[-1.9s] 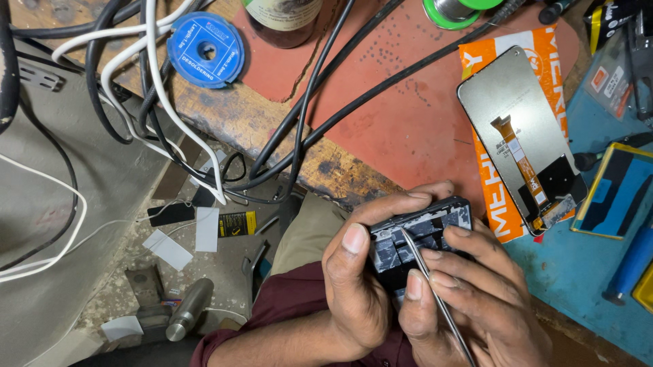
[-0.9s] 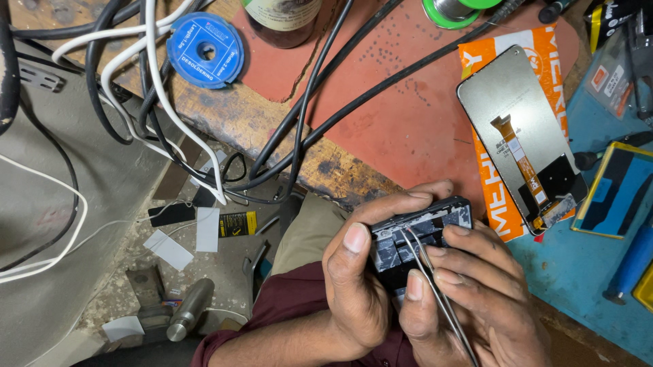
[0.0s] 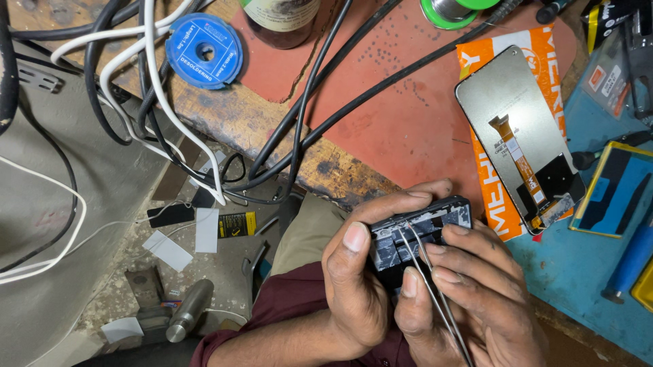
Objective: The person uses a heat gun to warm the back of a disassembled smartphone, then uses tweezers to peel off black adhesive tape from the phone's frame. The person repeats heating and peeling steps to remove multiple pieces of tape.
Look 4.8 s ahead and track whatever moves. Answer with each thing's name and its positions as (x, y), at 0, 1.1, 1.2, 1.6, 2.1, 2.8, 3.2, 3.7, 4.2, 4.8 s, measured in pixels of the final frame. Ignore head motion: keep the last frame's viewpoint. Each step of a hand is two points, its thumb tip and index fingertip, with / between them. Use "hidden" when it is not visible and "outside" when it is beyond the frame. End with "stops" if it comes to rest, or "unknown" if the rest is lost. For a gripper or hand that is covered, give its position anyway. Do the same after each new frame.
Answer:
black smartphone frame: (420, 255) (419, 254) (419, 255) (420, 255) (428, 277) (447, 300) stops
curved metal tweezers: (440, 300) (442, 298) (442, 298) (442, 299) (547, 294) (571, 319) (575, 325) stops
left hand: (354, 233)/(421, 207) (353, 231)/(420, 208) (354, 231)/(419, 208) (352, 232)/(419, 210) (409, 238)/(434, 216) (438, 285)/(453, 251) (435, 283)/(455, 253) (436, 285)/(454, 254) (451, 289)/(456, 253) (450, 289)/(460, 254)
right hand: (411, 284)/(442, 272) (418, 286)/(448, 277) (418, 287)/(448, 276) (423, 284)/(451, 272) (492, 275)/(536, 250) (556, 305)/(489, 302) (561, 287)/(494, 280) (558, 286)/(498, 272) (553, 290)/(502, 273) (543, 296)/(504, 275)

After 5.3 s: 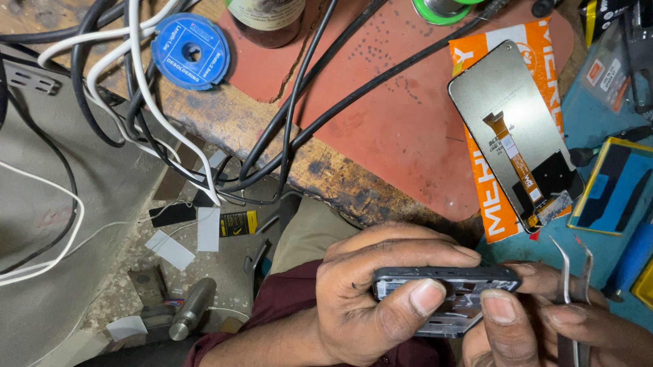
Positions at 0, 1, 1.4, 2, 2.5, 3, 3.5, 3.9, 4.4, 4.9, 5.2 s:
black smartphone frame: (447, 301) (433, 315) (433, 315) (434, 319) (442, 335) (445, 340) (434, 347) (432, 348) (432, 349) (431, 345) (431, 341)
curved metal tweezers: (572, 324) (561, 309) (561, 310) (563, 313) (566, 337) (560, 335) (564, 336) (559, 334) (564, 336) (559, 335) (569, 332)
left hand: (433, 285)/(454, 254) (423, 259)/(459, 247) (427, 261)/(457, 256) (419, 257)/(464, 243) (415, 239)/(499, 260) (414, 245)/(488, 262) (407, 256)/(467, 260) (408, 256)/(464, 266) (408, 256)/(465, 270) (405, 254)/(465, 268) (401, 248)/(462, 263)
right hand: (538, 301)/(509, 280) (502, 302)/(528, 276) (507, 302)/(520, 282) (513, 295)/(541, 261) (522, 321)/(512, 259) (533, 313)/(529, 291) (520, 321)/(568, 309) (507, 314)/(554, 295) (519, 305)/(579, 289) (534, 307)/(487, 282) (566, 306)/(527, 285)

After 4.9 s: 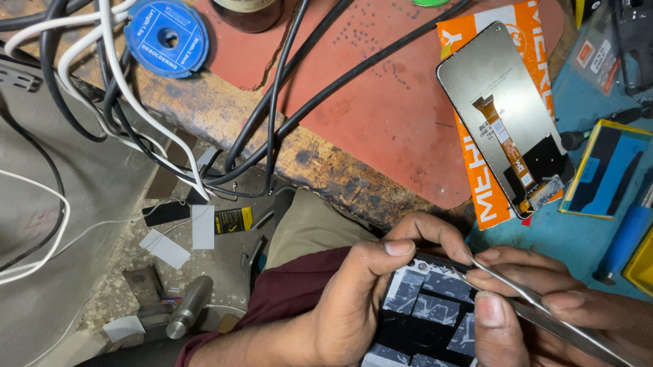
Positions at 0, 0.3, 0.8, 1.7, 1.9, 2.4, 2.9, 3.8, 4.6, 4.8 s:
black smartphone frame: (423, 332) (423, 329) (387, 314) (338, 263) (354, 240) (354, 214) (395, 208) (406, 253) (419, 282) (417, 284)
curved metal tweezers: (551, 318) (562, 315) (615, 274) (415, 121) stops
tiny thin dark strip: hidden hidden hidden (447, 126) (448, 130) (451, 142) (454, 156) hidden (472, 236) (466, 249)
left hand: (396, 243)/(456, 255) (392, 237)/(453, 250) (338, 207)/(394, 228) (289, 200)/(321, 169) (314, 178)/(337, 141) (316, 158)/(331, 117) (371, 138)/(384, 109) (435, 208)/(429, 196) (448, 261)/(454, 227) (438, 260)/(452, 235)
right hand: (527, 292)/(481, 269) (558, 290)/(520, 271) (602, 270)/(563, 258) (462, 162)/(467, 135) (458, 149)/(456, 125) (446, 130)/(449, 119) (477, 175)/(484, 166) (453, 202)/(494, 175) (467, 257)/(488, 230) (471, 263)/(493, 238)

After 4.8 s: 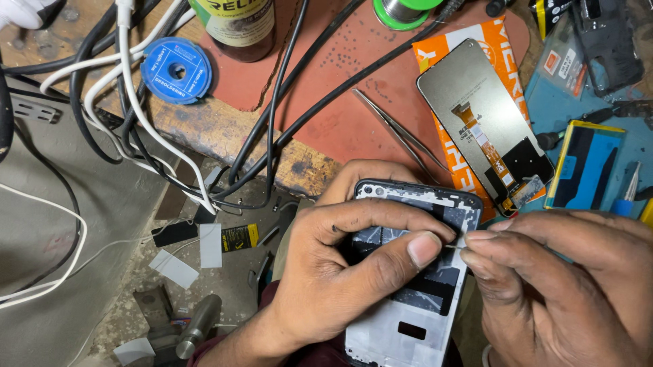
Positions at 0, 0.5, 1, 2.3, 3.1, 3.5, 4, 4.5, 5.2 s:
black smartphone frame: (408, 280) (408, 284) (406, 288) (407, 297) (403, 282) (385, 241) (379, 240) (379, 241) (374, 246)
curved metal tweezers: (398, 131) (398, 131) (398, 131) (398, 131) (398, 131) (398, 131) (403, 133) (551, 246) (511, 253)
tiny thin dark strip: (454, 247) (456, 260) hidden (456, 285) (459, 265) (397, 188) (385, 193) (404, 213) (410, 217)
left hand: (425, 256)/(437, 233) (426, 269)/(437, 246) (433, 279)/(435, 256) (433, 308)/(438, 278) (427, 278)/(429, 254) (381, 207)/(380, 191) (370, 208)/(374, 193) (389, 228)/(388, 209) (398, 228)/(394, 221)
right hand: (463, 261)/(480, 236) (466, 267)/(483, 245) (449, 274)/(467, 249) (478, 301)/(478, 286) (476, 275)/(501, 249) (426, 273)/(453, 231) (423, 164)/(431, 127) (539, 270)/(551, 251) (471, 239)/(498, 226)

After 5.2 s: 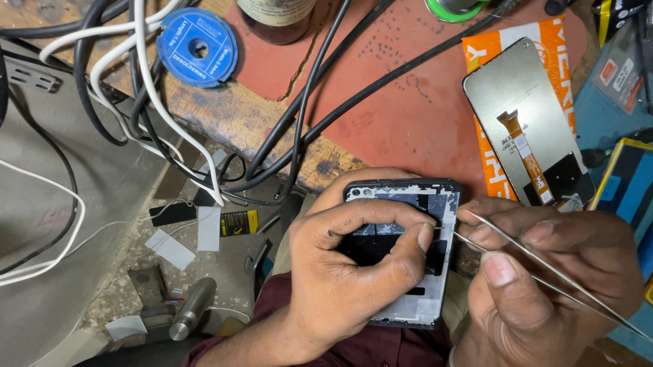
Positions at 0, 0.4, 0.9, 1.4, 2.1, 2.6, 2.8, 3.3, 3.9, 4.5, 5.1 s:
curved metal tweezers: (551, 279) (552, 280) (552, 282) (561, 290) (534, 287) (533, 288) (527, 297) (505, 287) (499, 282) stops
left hand: (422, 238)/(420, 231) (423, 238)/(421, 231) (421, 236)/(418, 228) (416, 241)/(417, 229) (423, 248)/(431, 224) (421, 240)/(428, 224) (420, 238)/(429, 224) (421, 234)/(429, 220) stops
right hand: (497, 254)/(528, 243) (491, 260)/(520, 255) (492, 266)/(519, 264) (491, 231)/(533, 201) (448, 249)/(495, 249) (559, 306)/(544, 259) (514, 295)/(522, 276) (479, 273)/(491, 271) (463, 259)/(479, 262) stops

